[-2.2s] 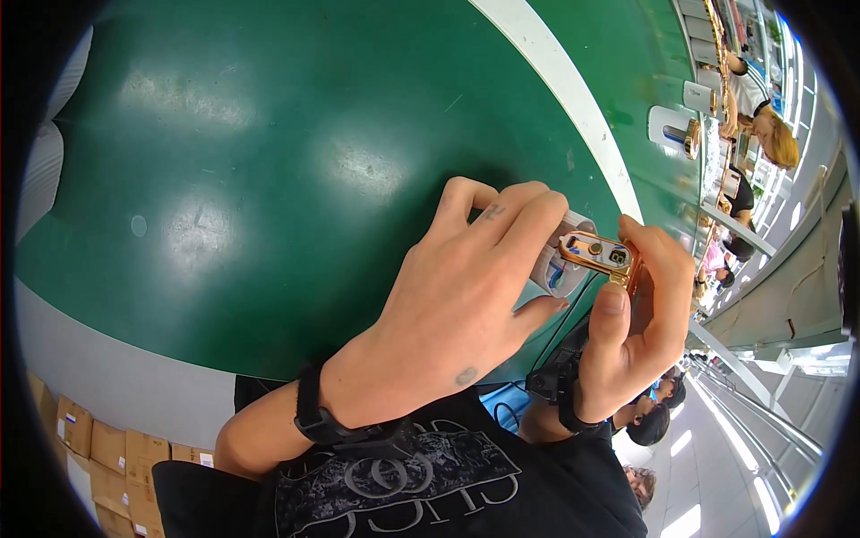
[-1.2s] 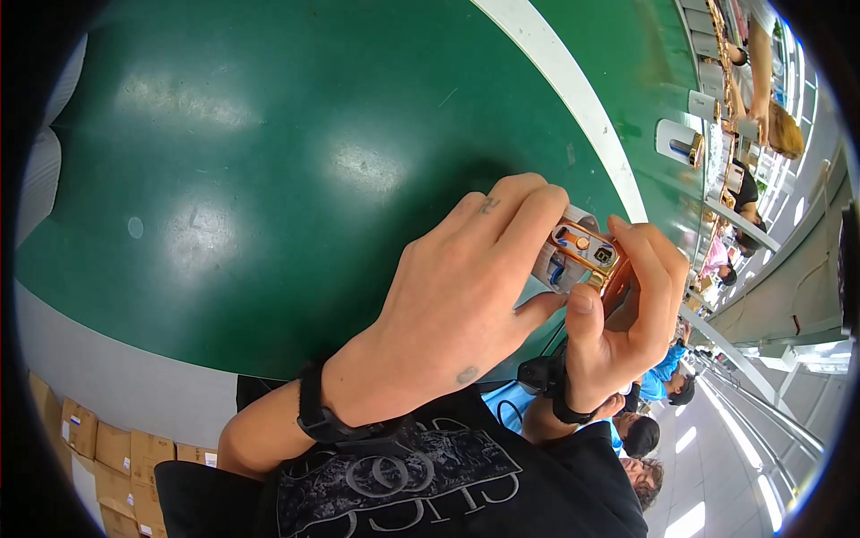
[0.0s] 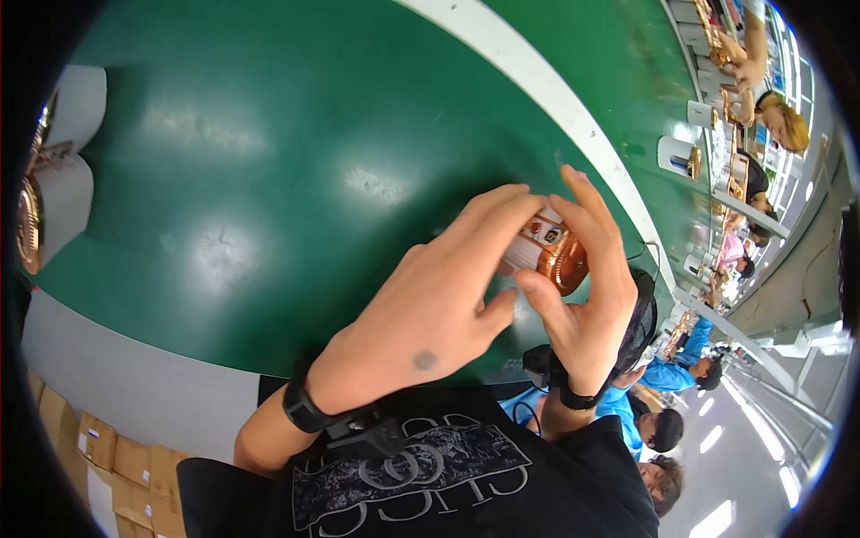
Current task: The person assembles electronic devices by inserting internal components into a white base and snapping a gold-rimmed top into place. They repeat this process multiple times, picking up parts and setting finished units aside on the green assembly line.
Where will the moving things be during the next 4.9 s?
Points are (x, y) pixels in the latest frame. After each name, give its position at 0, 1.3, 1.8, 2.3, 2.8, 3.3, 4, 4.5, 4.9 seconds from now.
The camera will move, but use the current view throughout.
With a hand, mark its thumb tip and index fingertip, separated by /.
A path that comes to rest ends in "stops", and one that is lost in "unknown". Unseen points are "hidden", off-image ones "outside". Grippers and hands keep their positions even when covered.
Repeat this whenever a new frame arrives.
white device with gold-rimmed top: (544, 252) (524, 257) (518, 241) (624, 74) (675, 115) stops
white device with gold-rimmed top: hidden hidden hidden hidden hidden outside (609, 57) (564, 101) (550, 120)
left hand: (519, 286)/(530, 194) (503, 190)/(498, 163) (505, 187)/(495, 165) (591, 35)/(581, 38) unknown
right hand: (504, 285)/(563, 194) (457, 67)/(444, 67) (493, 78)/(463, 75) (579, 72)/(608, 52) (634, 89)/(671, 88) outside (575, 127)/(563, 93) (560, 168)/(574, 119) (555, 182)/(577, 129)

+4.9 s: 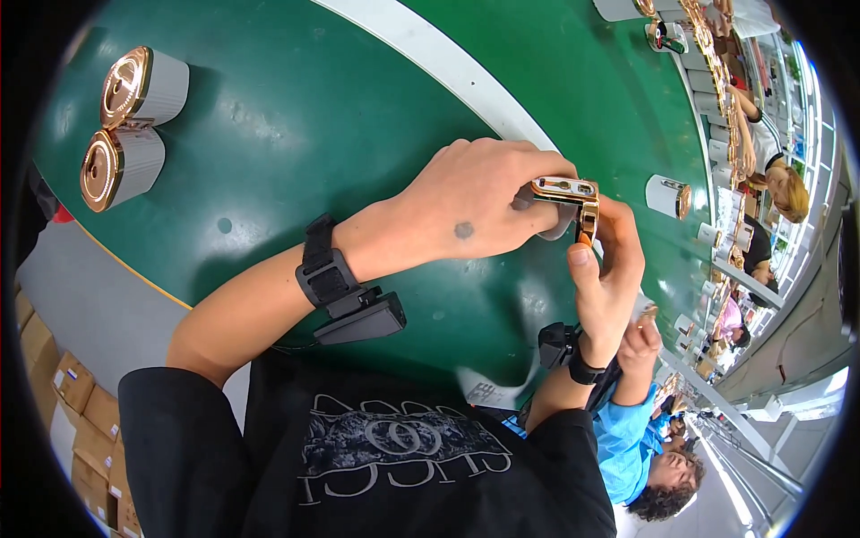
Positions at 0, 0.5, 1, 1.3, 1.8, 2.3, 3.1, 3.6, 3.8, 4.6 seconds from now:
white device with gold-rimmed top: (556, 204) (549, 226) (547, 235) (537, 240) (536, 240) (538, 243) (554, 264) (552, 237) (526, 256) (617, 124)
white device with gold-rimmed top: (689, 270) (689, 270) (689, 270) (689, 270) (689, 270) (689, 270) (689, 270) (689, 270) (689, 270) (594, 276)
left hand: (540, 207)/(569, 172) (542, 228)/(563, 207) (519, 251)/(559, 204) (515, 252)/(553, 205) (515, 253)/(553, 205) (516, 254)/(554, 206) (532, 285)/(556, 228) (538, 228)/(537, 208) (528, 221)/(523, 200) (592, 54)/(567, 37)
right hand: (559, 244)/(586, 201) (553, 267)/(590, 217) (555, 288)/(604, 240) (553, 287)/(600, 231) (560, 292)/(606, 228) (556, 289)/(606, 228) (557, 301)/(587, 246) (533, 274)/(546, 251) (524, 272)/(535, 246) (599, 313)/(633, 277)

